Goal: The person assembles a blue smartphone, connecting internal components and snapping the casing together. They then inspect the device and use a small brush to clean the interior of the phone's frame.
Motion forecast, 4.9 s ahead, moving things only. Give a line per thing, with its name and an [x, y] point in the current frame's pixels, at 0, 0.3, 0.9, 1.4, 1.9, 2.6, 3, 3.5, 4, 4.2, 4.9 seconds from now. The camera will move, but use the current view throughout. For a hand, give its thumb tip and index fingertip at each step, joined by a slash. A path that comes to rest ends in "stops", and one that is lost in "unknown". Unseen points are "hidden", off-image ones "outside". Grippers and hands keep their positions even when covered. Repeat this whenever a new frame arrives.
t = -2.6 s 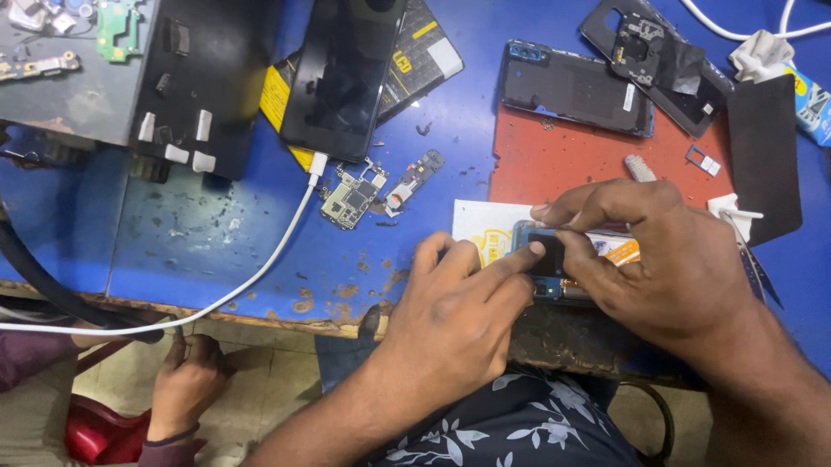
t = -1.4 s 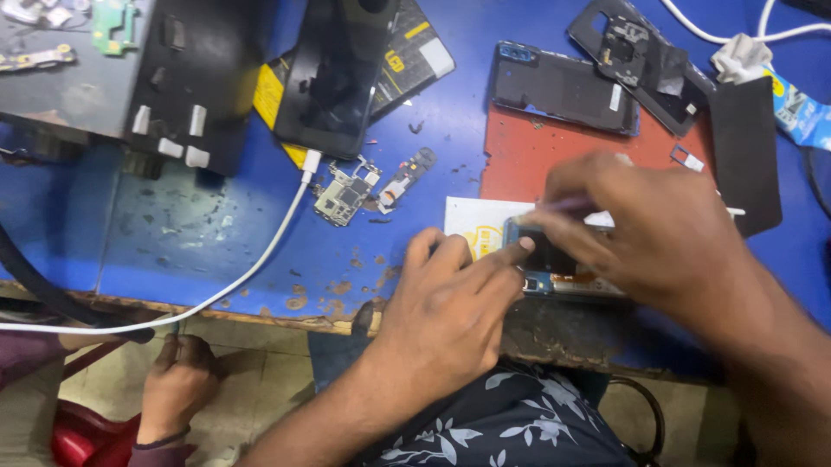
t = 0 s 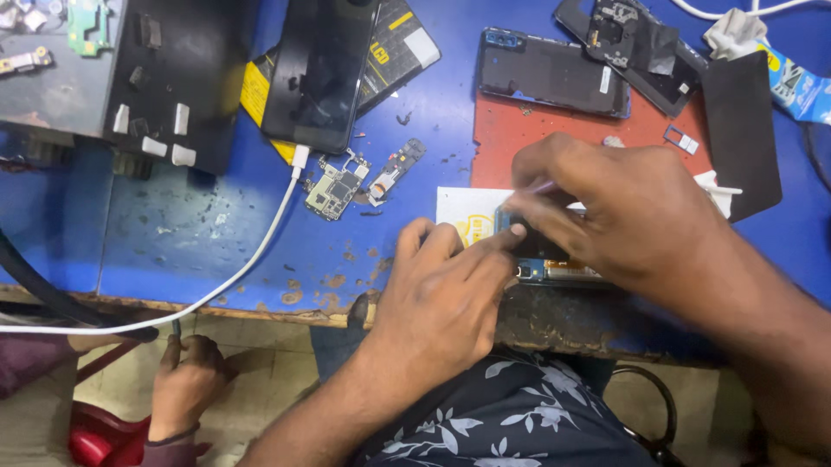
pink metal precision screwdriver: [540, 189] [530, 197] [612, 272] [586, 289] [603, 263] [567, 236] [544, 235] hidden hidden hidden [774, 165]
left hand: [491, 293]/[503, 277] [487, 298]/[504, 281] [492, 282]/[479, 275] [495, 284]/[481, 281] [520, 316]/[505, 234] [503, 297]/[494, 194] [502, 298]/[493, 194] [503, 295]/[487, 187] [503, 294]/[485, 186] [501, 295]/[490, 191] [503, 301]/[499, 195]
right hand: [519, 217]/[526, 183] [515, 217]/[521, 177] [589, 278]/[658, 252] [562, 298]/[622, 273] [571, 269]/[619, 236] [545, 247]/[566, 238] [530, 258]/[538, 225] [522, 252]/[524, 215] [518, 244]/[531, 217] [520, 249]/[525, 216] [733, 171]/[811, 145]

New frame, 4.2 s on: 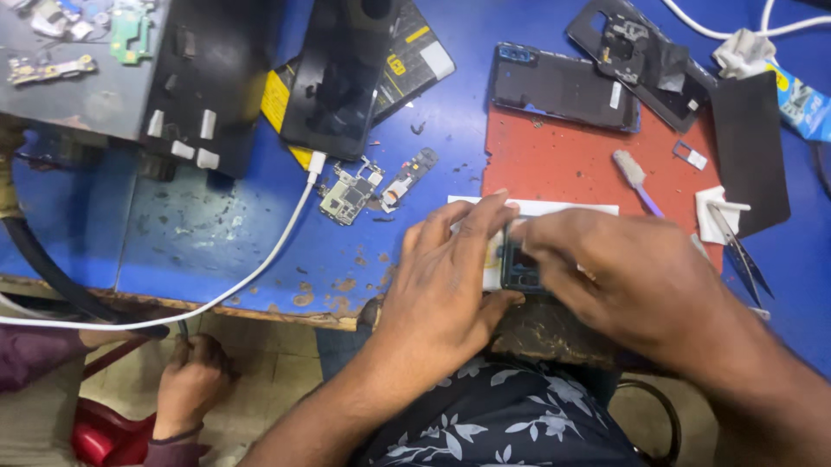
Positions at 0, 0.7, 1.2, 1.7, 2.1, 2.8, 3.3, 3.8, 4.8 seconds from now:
opened blue smartphone: [552, 259] [579, 264] stops
pink metal precision screwdriver: hidden [792, 174] [793, 207] [599, 272] [594, 290] [587, 290] [635, 269] [595, 260] [712, 289]
left hand: [509, 300]/[498, 196] [510, 306]/[508, 200] [496, 271]/[506, 242] [511, 299]/[506, 285] [506, 292]/[501, 282] [500, 291]/[495, 281] [526, 316]/[521, 218] [517, 306]/[511, 202] [515, 304]/[508, 204]
right hand: [528, 254]/[533, 222] [749, 179]/outside [758, 210]/outside [582, 286]/[642, 244] [571, 298]/[636, 273] [567, 297]/[627, 276] [604, 277]/[663, 251] [575, 266]/[613, 266] [686, 287]/[750, 282]

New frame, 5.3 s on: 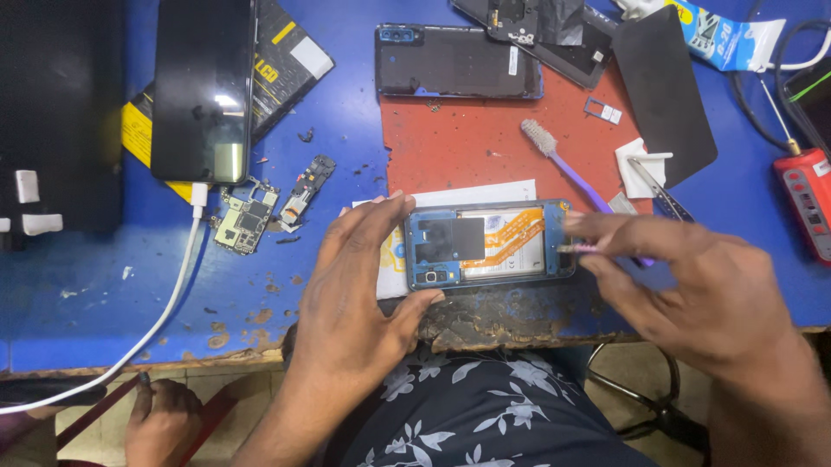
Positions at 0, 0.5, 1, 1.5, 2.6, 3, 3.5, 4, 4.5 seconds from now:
opened blue smartphone: [491, 244] [487, 245] [484, 244] [487, 244] [471, 245] [478, 243] [473, 244] stops
pink metal precision screwdriver: [608, 249] [608, 249] [608, 249] [617, 242] [663, 206] [665, 209] [670, 215] stops
purple toothbrush: [586, 189] [586, 189] [586, 189] [586, 189] [586, 189] [574, 179] [498, 262] [540, 292] [578, 290]
left hand: [435, 298]/[400, 199] [433, 299]/[396, 202] [433, 299]/[395, 205] [433, 300]/[396, 203] [370, 285]/[368, 234] [428, 302]/[390, 203] [428, 299]/[393, 199] [428, 296]/[395, 194] [428, 299]/[389, 189]
right hand: [584, 264]/[612, 244] [578, 257]/[605, 247] [573, 254]/[600, 240] [572, 249]/[593, 232] [686, 230]/[696, 231] [605, 211]/[594, 188] [548, 292]/[530, 267] [568, 299]/[547, 268] [603, 301]/[586, 268]

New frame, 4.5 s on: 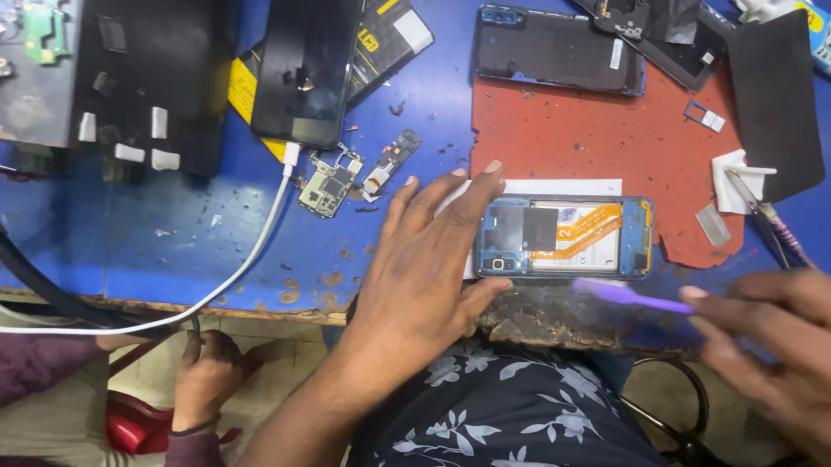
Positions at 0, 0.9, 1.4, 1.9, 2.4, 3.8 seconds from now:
opened blue smartphone: [562, 237] [560, 240] [577, 234] [590, 235] [585, 238] [583, 235]
purple toothbrush: [662, 304] [584, 205] [656, 220] [744, 231] [757, 335] hidden
left hand: [504, 288]/[491, 171] [502, 287]/[479, 156] [508, 287]/[481, 152] [518, 285]/[489, 153] [516, 285]/[489, 154] [436, 232]/[457, 217]
right hand: [684, 320]/[673, 283] [599, 228]/[602, 209] [668, 257]/[674, 235] [754, 267]/[765, 248] [742, 352]/[752, 332] [598, 104]/[601, 84]

